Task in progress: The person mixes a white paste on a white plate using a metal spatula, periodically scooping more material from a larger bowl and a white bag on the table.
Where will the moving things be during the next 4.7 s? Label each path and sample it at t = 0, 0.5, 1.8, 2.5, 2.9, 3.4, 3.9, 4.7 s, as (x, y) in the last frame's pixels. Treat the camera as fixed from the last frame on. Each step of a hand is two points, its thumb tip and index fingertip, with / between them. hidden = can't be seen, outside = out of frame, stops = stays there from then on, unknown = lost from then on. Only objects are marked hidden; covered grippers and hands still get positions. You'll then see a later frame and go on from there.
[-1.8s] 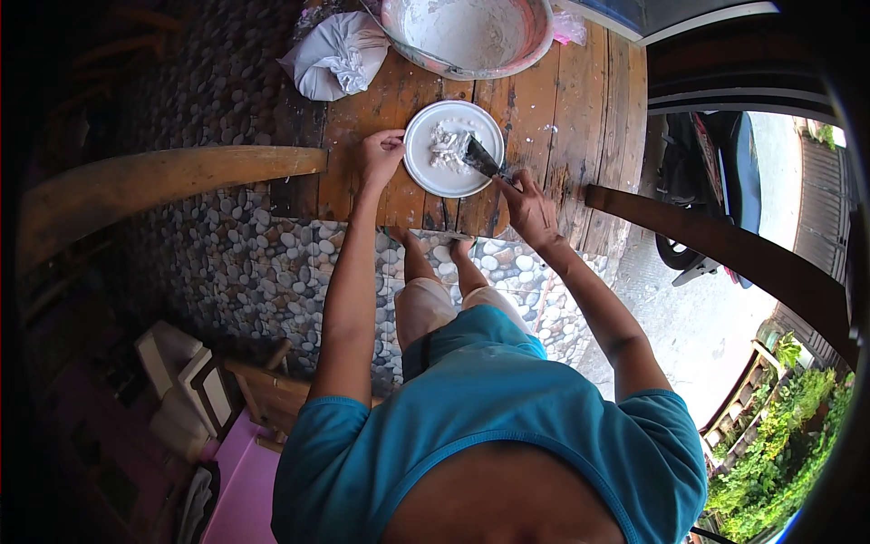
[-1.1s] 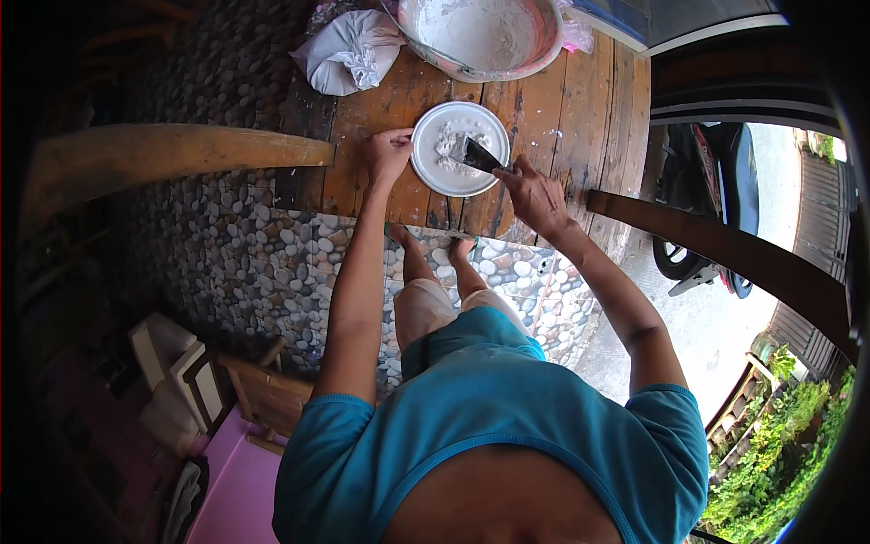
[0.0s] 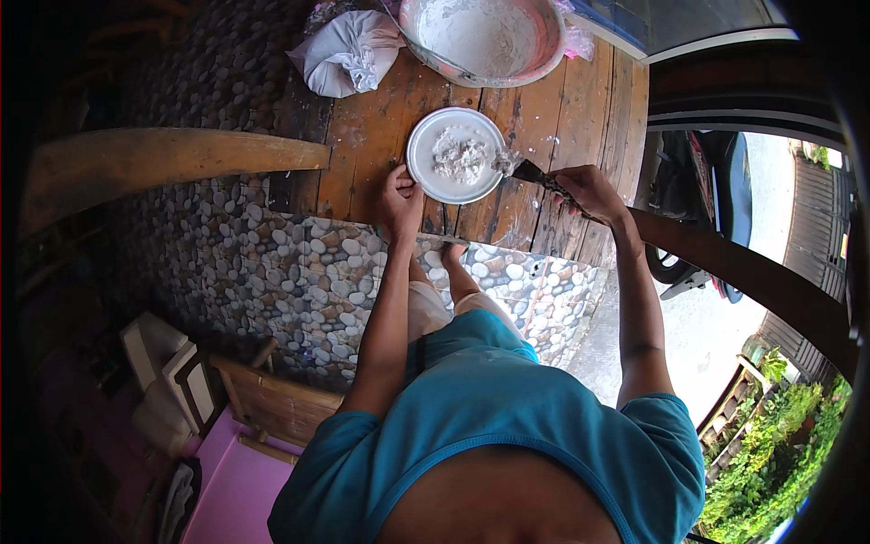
metal spatula with dark handle: (540, 177) (514, 160) (494, 181) (502, 174) (534, 190) (501, 176) (490, 178) (484, 168)
left hand: (419, 183)/(407, 165) (414, 172)/(405, 149) (387, 226)/(385, 219) (342, 213)/(349, 208) (383, 211)/(377, 199) (406, 190)/(406, 180) (411, 190)/(408, 180) (414, 189)/(408, 179)
right hand: (557, 177)/(546, 178) (534, 159)/(525, 161) (516, 201)/(506, 184) (529, 195)/(524, 183) (553, 190)/(547, 185) (517, 180)/(509, 176) (515, 203)/(497, 189) (505, 177)/(494, 173)

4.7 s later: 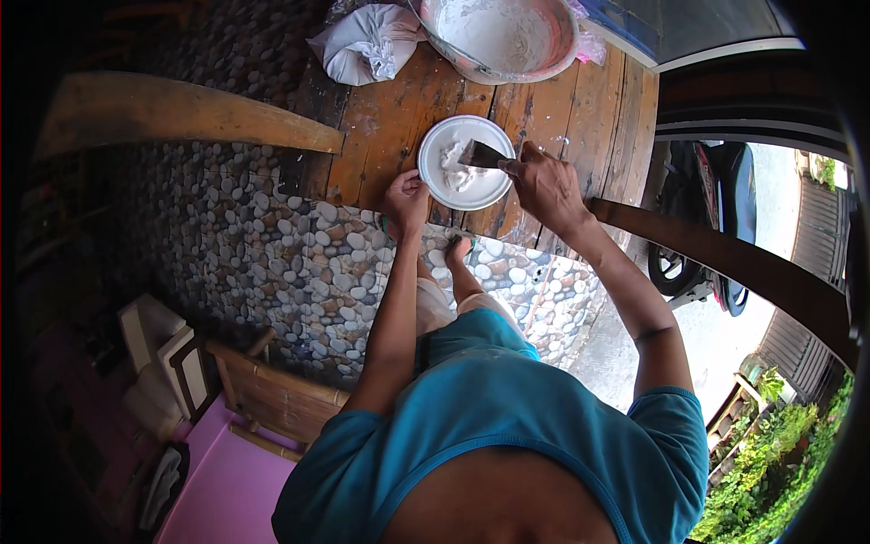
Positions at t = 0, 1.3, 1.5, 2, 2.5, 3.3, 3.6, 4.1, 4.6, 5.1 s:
metal spatula with dark handle: (495, 160) (511, 190) (508, 208) (495, 212) (485, 190) (497, 184) (493, 193) (498, 188) (491, 194) (488, 198)
right hand: (516, 171)/(504, 167) (533, 208)/(524, 199) (527, 230)/(516, 218) (506, 236)/(499, 223) (494, 212)/(492, 196) (506, 215)/(505, 198) (505, 218)/(500, 201) (515, 221)/(502, 202) (507, 215)/(498, 200) (508, 220)/(496, 204)

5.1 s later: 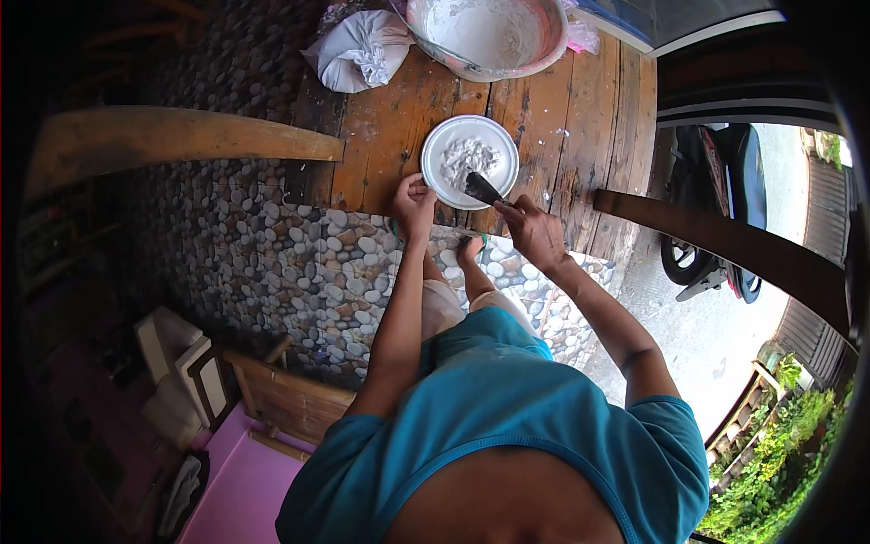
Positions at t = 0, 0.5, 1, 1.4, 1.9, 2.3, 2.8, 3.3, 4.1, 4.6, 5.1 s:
metal spatula with dark handle: (491, 196) (489, 181) (498, 175) (517, 191) (513, 178) (505, 171) (494, 173) (494, 170) (484, 190) (486, 194) (492, 182)
left hand: (432, 188)/(423, 174) (432, 186)/(423, 173) (433, 187)/(423, 173) (433, 187)/(423, 173) (430, 184)/(420, 168) (428, 180)/(418, 164) (426, 178)/(418, 164) (428, 179)/(421, 163) (433, 182)/(429, 153) stops
right hand: (512, 217)/(499, 201) (504, 200)/(495, 189) (514, 193)/(507, 182) (532, 210)/(528, 201) (528, 195)/(523, 186) (519, 186)/(514, 176) (508, 187)/(504, 178) (508, 189)/(505, 180) (491, 214)/(494, 202) (493, 218)/(492, 204) (496, 209)/(497, 197)

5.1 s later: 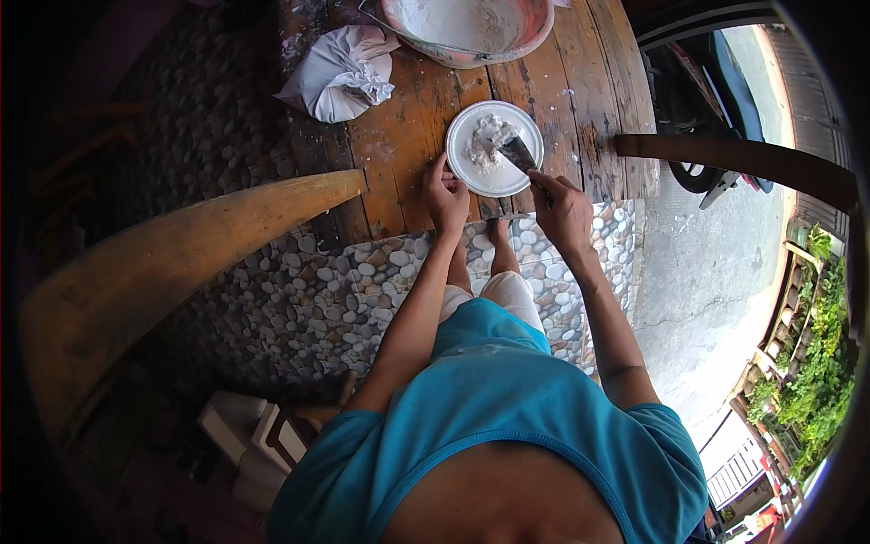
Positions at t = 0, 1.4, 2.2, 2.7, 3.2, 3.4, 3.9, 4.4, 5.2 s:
metal spatula with dark handle: (525, 162) (517, 152) (527, 184) (527, 175) (530, 162) (527, 166) (519, 168) (519, 169) (527, 179)
left hand: (461, 180)/(446, 153) (461, 179)/(448, 152) (461, 179)/(445, 151) (460, 178)/(444, 153) (459, 178)/(442, 151) (459, 178)/(441, 151) (460, 177)/(445, 151) (458, 180)/(444, 154) (427, 191)/(416, 166)
right hand: (538, 187)/(534, 175) (528, 171)/(521, 160) (539, 208)/(532, 196) (546, 193)/(538, 184) (545, 182)/(542, 169) (544, 190)/(536, 177) (537, 201)/(534, 182) (537, 203)/(535, 185) (537, 209)/(540, 195)

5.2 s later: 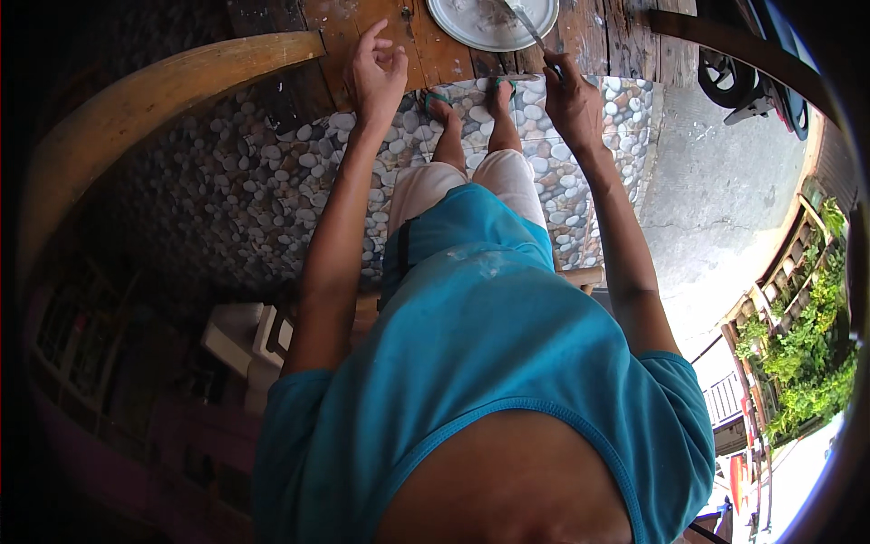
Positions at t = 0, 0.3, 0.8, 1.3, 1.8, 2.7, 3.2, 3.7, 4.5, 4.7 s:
metal spatula with dark handle: (534, 35) (538, 31) (541, 30) (549, 43) (548, 26) (527, 44) (539, 38) (538, 35) (533, 60) (536, 61)
left hand: (403, 50)/(387, 23) (423, 64)/(413, 40) (480, 204)/(466, 190) (467, 145)/(466, 139) (474, 108)/(469, 103) (518, 79)/(535, 90) (471, 65)/(473, 63) (459, 40)/(463, 46) stops
right hand: (547, 72)/(552, 55) (553, 72)/(558, 56) (551, 67)/(558, 54) (550, 62)/(557, 44) (556, 64)/(561, 51) (549, 65)/(557, 49) (558, 83)/(558, 58) (551, 80)/(553, 50) (543, 108)/(541, 70) (548, 111)/(546, 75)

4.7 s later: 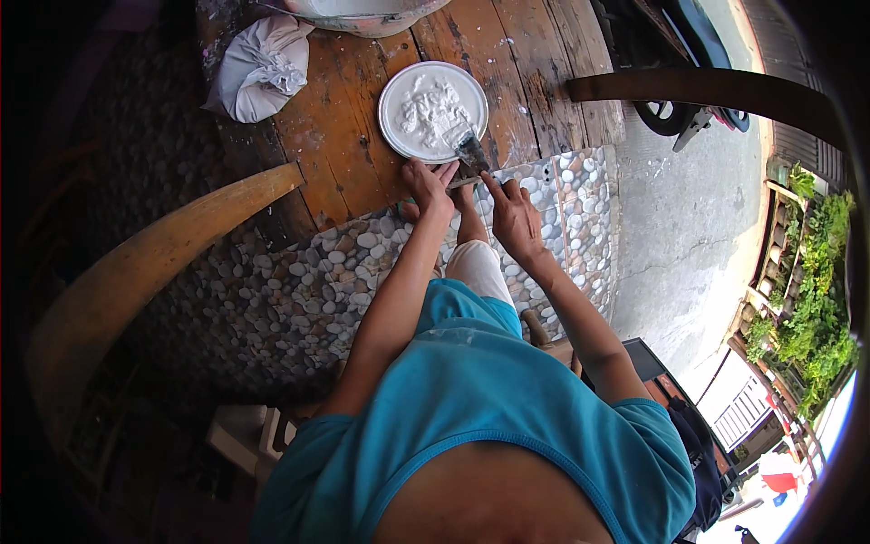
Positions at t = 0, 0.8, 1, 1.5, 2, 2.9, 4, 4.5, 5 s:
metal spatula with dark handle: (477, 162) (516, 126) (513, 142) (513, 129) (521, 128) (515, 137) (462, 134) (461, 133) (479, 128)
left hand: (410, 154)/(415, 154) (417, 153)/(419, 152) (416, 155)/(419, 153) (416, 156)/(423, 154) (416, 156)/(424, 154) (420, 156)/(426, 154) (413, 157)/(421, 155) (419, 159)/(421, 167) (396, 183)/(391, 173)
right hand: (495, 205)/(487, 173) (544, 143)/(532, 131) (544, 149)/(526, 143) (545, 138)/(529, 133) (551, 137)/(536, 132) (540, 143)/(533, 139) (479, 159)/(474, 141) (488, 168)/(471, 145) (506, 159)/(498, 140)

